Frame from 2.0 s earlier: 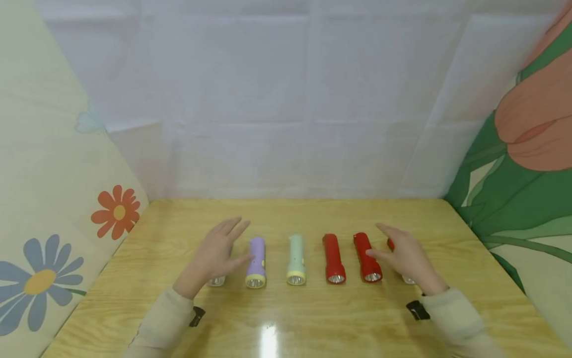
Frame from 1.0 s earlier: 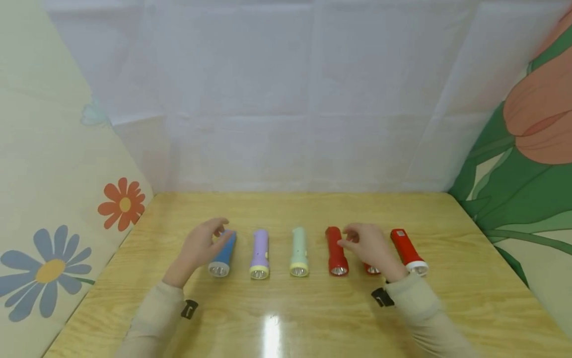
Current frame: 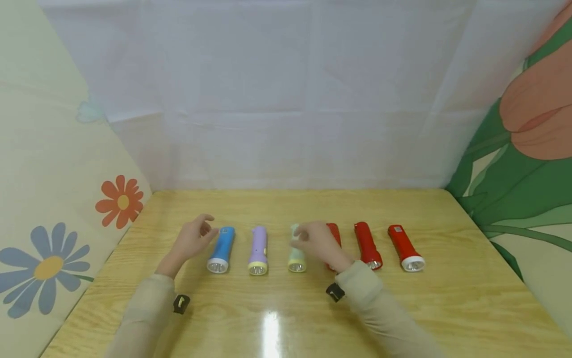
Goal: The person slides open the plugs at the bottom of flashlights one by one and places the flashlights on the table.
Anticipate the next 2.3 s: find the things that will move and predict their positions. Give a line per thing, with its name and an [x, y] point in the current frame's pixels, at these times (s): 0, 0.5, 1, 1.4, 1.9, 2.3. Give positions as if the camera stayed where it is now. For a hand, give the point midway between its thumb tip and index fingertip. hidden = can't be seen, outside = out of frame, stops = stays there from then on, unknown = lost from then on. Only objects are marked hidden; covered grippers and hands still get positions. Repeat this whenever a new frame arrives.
right hand: [294, 242] [275, 242] [252, 249] [240, 252] [228, 261] [218, 252]

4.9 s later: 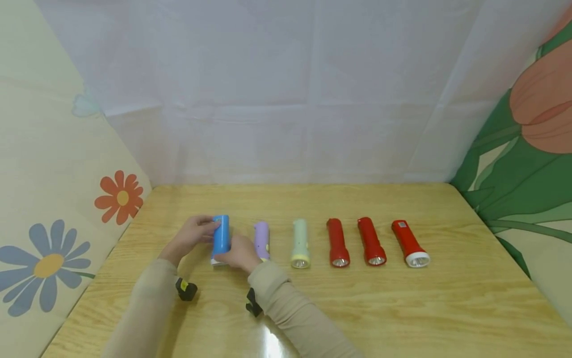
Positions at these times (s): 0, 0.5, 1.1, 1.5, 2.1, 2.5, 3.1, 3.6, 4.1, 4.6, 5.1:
left hand: [218, 222] [217, 221] [218, 219] [219, 219] [220, 221] [219, 225] [222, 241] stops
right hand: [221, 255] [221, 256] [221, 255] [224, 255] [225, 256] [225, 258] [225, 258] [231, 237] [229, 224] [224, 223] [222, 225]

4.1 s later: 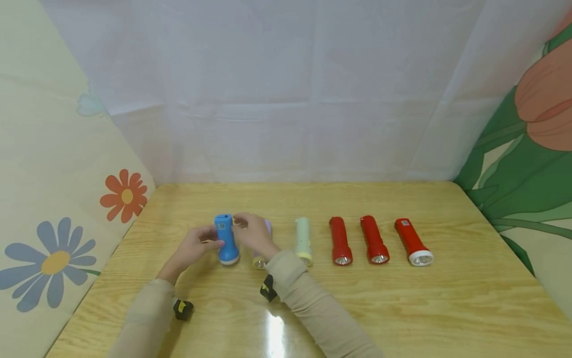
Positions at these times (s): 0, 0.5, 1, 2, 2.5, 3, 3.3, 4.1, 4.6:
left hand: [225, 239] [225, 240] [227, 238] [233, 244] [233, 245] [232, 248] stops

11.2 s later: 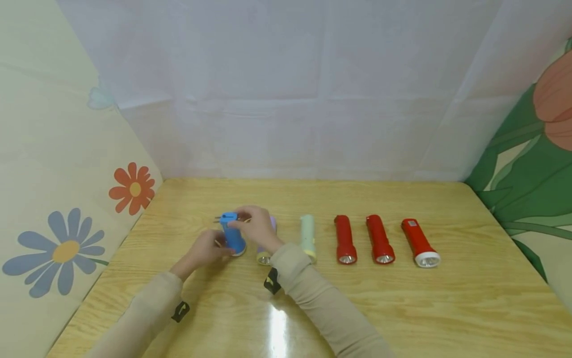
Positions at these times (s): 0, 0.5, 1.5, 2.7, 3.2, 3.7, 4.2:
right hand: [230, 220] [233, 214] [240, 209] [242, 209] [243, 211] [242, 213] [246, 217]

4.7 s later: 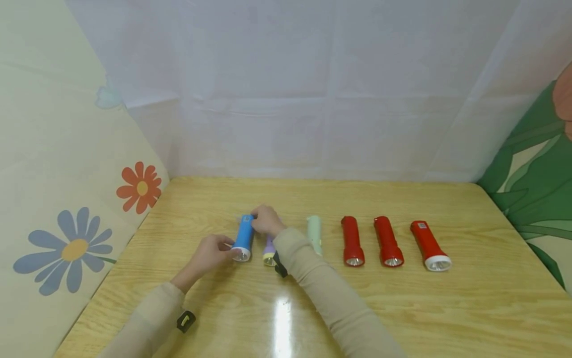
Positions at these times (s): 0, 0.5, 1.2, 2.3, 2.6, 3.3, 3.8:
left hand: [238, 251] [238, 251] [234, 245] [257, 248] [261, 250] [266, 252] [270, 260]
right hand: [252, 221] [251, 223] [258, 214] [277, 220] [281, 219] [278, 215] [276, 217]

